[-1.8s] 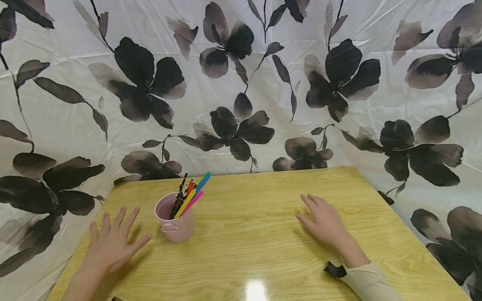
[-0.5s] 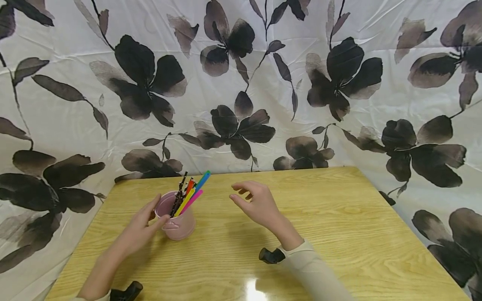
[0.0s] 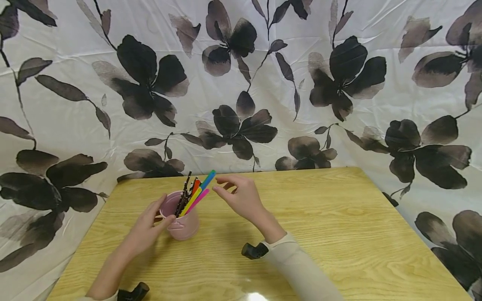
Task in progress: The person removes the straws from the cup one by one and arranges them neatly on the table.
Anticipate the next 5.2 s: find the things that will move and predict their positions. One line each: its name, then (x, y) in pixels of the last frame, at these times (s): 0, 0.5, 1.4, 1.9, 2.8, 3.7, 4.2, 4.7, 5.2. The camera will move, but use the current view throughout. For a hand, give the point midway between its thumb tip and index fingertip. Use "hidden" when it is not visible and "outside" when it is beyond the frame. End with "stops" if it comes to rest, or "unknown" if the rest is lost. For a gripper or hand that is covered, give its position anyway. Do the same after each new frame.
blue straw: (202, 188) (205, 187) (216, 176) (241, 145) (254, 160) (233, 200) (229, 210) (226, 215) (225, 216)
right hand: (208, 184) (204, 182) (221, 161) (253, 121) (254, 121) (226, 164) (220, 176) (218, 183) (217, 185)

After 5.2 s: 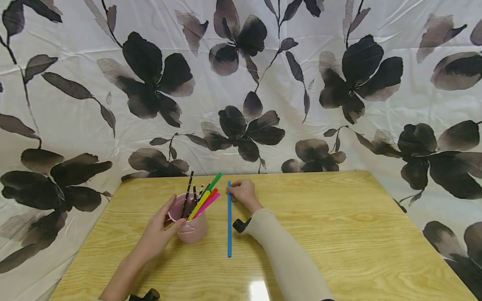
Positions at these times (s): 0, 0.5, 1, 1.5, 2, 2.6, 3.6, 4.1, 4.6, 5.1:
green straw: (207, 191) (207, 191) (207, 191) (207, 191) (207, 191) (207, 191) (205, 190) (205, 190) (205, 187) (215, 172)
right hand: (222, 187) (220, 185) (220, 185) (220, 185) (221, 178) (215, 176) (207, 185) (200, 186) (203, 178) (219, 152)

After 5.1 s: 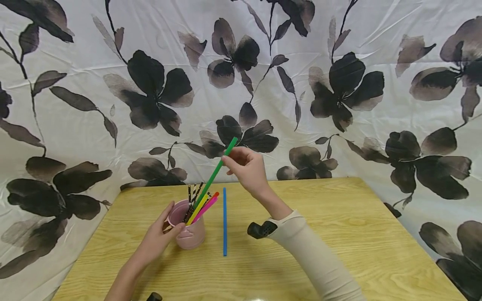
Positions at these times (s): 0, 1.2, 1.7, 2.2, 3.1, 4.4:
green straw: (213, 176) (237, 159) (238, 180) (237, 203) (236, 219) (235, 222)
right hand: (217, 157) (232, 126) (231, 149) (229, 171) (228, 189) (226, 194)

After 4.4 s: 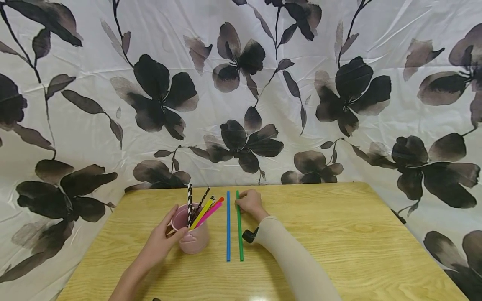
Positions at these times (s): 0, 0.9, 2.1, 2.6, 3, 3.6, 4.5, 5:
red-orange straw: (211, 208) (211, 208) (211, 208) (211, 208) (211, 208) (209, 211) (207, 214) (257, 197)
right hand: (230, 197) (230, 198) (231, 199) (230, 195) (220, 198) (208, 210) (208, 208) (258, 163)

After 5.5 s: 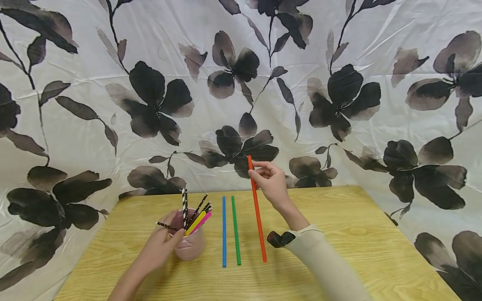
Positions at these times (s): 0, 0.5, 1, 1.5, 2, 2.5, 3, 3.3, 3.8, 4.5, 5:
red-orange straw: (257, 209) (257, 220) (255, 227) (253, 231) (248, 230) stops
left hand: (176, 217) (179, 216) (187, 224) (179, 220) (181, 222) (183, 223) (185, 226) (185, 226) (186, 226) (185, 226) (180, 224)
right hand: (244, 169) (244, 183) (244, 193) (240, 198) (236, 201) stops

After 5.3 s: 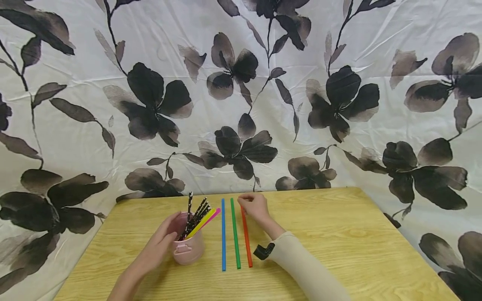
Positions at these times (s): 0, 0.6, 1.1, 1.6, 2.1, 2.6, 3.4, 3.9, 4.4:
pink straw: (205, 222) (205, 222) (205, 223) (202, 226) (219, 217) (253, 202) (258, 207) (257, 216) (256, 226)
right hand: (231, 198) (215, 212) (206, 220) (202, 219) (227, 205) (253, 167) (247, 167) (245, 178) (245, 189)

